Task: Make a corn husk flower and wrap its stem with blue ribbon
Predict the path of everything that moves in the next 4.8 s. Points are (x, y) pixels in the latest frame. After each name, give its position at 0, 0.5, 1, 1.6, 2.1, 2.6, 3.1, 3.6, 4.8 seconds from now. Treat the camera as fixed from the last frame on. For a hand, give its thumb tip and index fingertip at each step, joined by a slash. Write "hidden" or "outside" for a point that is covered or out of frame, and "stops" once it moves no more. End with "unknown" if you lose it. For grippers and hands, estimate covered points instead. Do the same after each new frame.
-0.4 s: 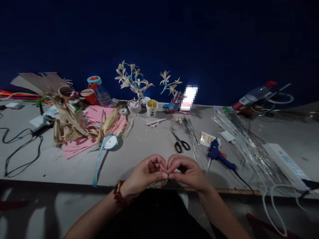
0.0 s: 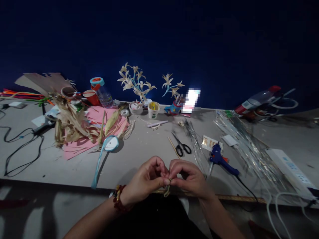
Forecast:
thin corn husk flower stem: (168, 181) (170, 183) (170, 178) (169, 175) (167, 174) (167, 176) (167, 179) (167, 176) (161, 164)
left hand: (173, 182)/(163, 173) (172, 182)/(167, 175) (170, 180)/(172, 180) (165, 178)/(171, 179) (164, 176)/(169, 179) (168, 176)/(166, 182) (170, 179)/(164, 181) (170, 175)/(165, 178) (161, 162)/(158, 166)
right hand: (170, 182)/(170, 180) (173, 181)/(173, 181) (171, 177)/(173, 178) (173, 175)/(173, 176) (170, 175)/(169, 175) (170, 177)/(170, 177) (170, 181)/(168, 179) (170, 174)/(168, 175) (222, 163)/(220, 155)

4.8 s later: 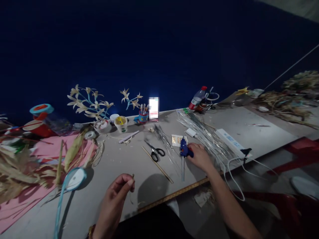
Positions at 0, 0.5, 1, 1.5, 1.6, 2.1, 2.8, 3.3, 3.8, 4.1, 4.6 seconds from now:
blue hot glue gun: (184, 149) (189, 145) (186, 146) (197, 137) (209, 134) (211, 155) (184, 184) (159, 192) stops
left hand: (132, 179)/(131, 184) (134, 179)/(133, 184) (133, 179)/(132, 182) (132, 178)/(131, 181) (132, 177)/(132, 180) (135, 175)/(135, 178) (137, 175)/(136, 180) (132, 176)/(132, 181) stops
right hand: (189, 155)/(186, 148) (193, 151)/(190, 144) (191, 152)/(188, 145) (194, 140)/(194, 139) (202, 137)/(202, 137) (200, 160)/(199, 158) (175, 186)/(175, 179) (155, 194)/(155, 193) (153, 192)/(158, 194) (152, 193)/(158, 195) (152, 192)/(158, 196)

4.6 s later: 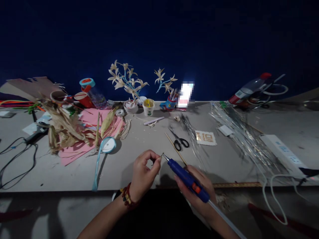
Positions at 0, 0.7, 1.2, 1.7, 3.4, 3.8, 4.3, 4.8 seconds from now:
thin corn husk flower stem: (161, 157) (162, 157) (162, 157) (163, 157) (154, 159) stops
blue hot glue gun: (188, 180) (188, 181) (189, 182) (190, 182) (224, 153) (223, 153) (222, 152) (226, 151)
left hand: (158, 158)/(159, 163) (159, 158)/(159, 163) (160, 158)/(159, 163) (160, 158)/(160, 163) (154, 159)/(151, 164) stops
right hand: (178, 177)/(183, 183) (178, 177)/(183, 183) (178, 178)/(184, 183) (180, 178)/(184, 182) (232, 162)/(223, 151) (235, 162)/(222, 151) (233, 160)/(221, 150) (223, 154)/(221, 145)

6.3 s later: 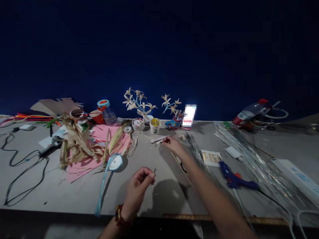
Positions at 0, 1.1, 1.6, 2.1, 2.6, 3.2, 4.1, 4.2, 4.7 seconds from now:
thin corn husk flower stem: (154, 173) (164, 177) (167, 180) (165, 178) (168, 179) (168, 178) (169, 181) stops
small corn husk petal: (164, 140) (168, 171) (170, 179) (171, 180) (175, 182) stops
left hand: (154, 173)/(153, 177) (163, 175)/(163, 178) (164, 180)/(166, 182) (163, 178)/(165, 182) (165, 181)/(167, 184) stops
right hand: (162, 141)/(163, 138) (168, 172)/(170, 173) (171, 179)/(171, 180) (173, 179)/(173, 180) (173, 178)/(174, 180) (172, 177)/(173, 179) (172, 179)/(172, 175) stops

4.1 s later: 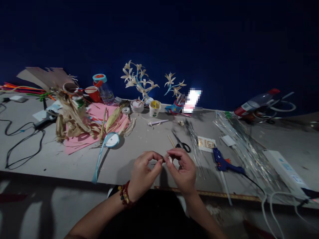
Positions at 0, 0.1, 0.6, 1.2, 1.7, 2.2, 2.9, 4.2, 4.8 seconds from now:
thin corn husk flower stem: (163, 159) (163, 159) (164, 159) (164, 158) (160, 168) (158, 171) (159, 175) (158, 161) (164, 162)
small corn husk petal: (169, 159) (169, 159) (170, 159) (162, 163) (152, 161) (152, 158) (157, 162) (157, 152) (163, 153)
left hand: (160, 160)/(162, 163) (160, 160)/(162, 163) (160, 160)/(162, 163) (159, 158)/(162, 161) (159, 161)/(158, 164) (160, 165)/(158, 168) (164, 171)/(160, 173) (157, 159)/(156, 163) (164, 160)/(162, 165)
right hand: (167, 158)/(168, 154) (167, 157)/(167, 154) (167, 157)/(167, 155) (168, 161)/(169, 155) (169, 162)/(168, 161) (160, 165)/(158, 163) (162, 173)/(163, 168) (226, 165)/(222, 155) (229, 169)/(222, 158)

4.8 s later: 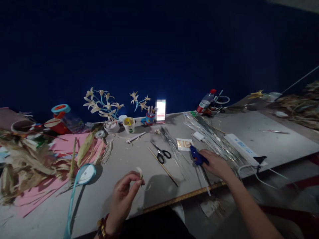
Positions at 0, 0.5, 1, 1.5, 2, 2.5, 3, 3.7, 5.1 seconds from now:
thin corn husk flower stem: (142, 181) (143, 179) (144, 176) (140, 179) (140, 179) (140, 179) (140, 178) (140, 179) (118, 180)
blue hot glue gun: (197, 157) (207, 149) (193, 181) (168, 194) (167, 194) (166, 193) (167, 194) (170, 188) (184, 162)
small corn husk petal: (140, 171) (141, 170) (142, 166) (138, 167) (138, 168) (138, 167) (138, 168) (138, 169) (116, 170)
left hand: (140, 179)/(141, 185) (141, 178)/(142, 183) (143, 174)/(143, 178) (139, 177)/(139, 180) (139, 177)/(139, 181) (139, 177)/(139, 181) (139, 177)/(139, 181) (139, 178)/(139, 182) (116, 179)/(117, 184)
right hand: (204, 162)/(197, 154) (208, 151)/(205, 154) (182, 182)/(182, 179) (164, 194)/(165, 189) (162, 194)/(164, 192) (162, 193)/(165, 193) (163, 194)/(166, 192) (165, 188)/(167, 187) (136, 135)/(137, 131)

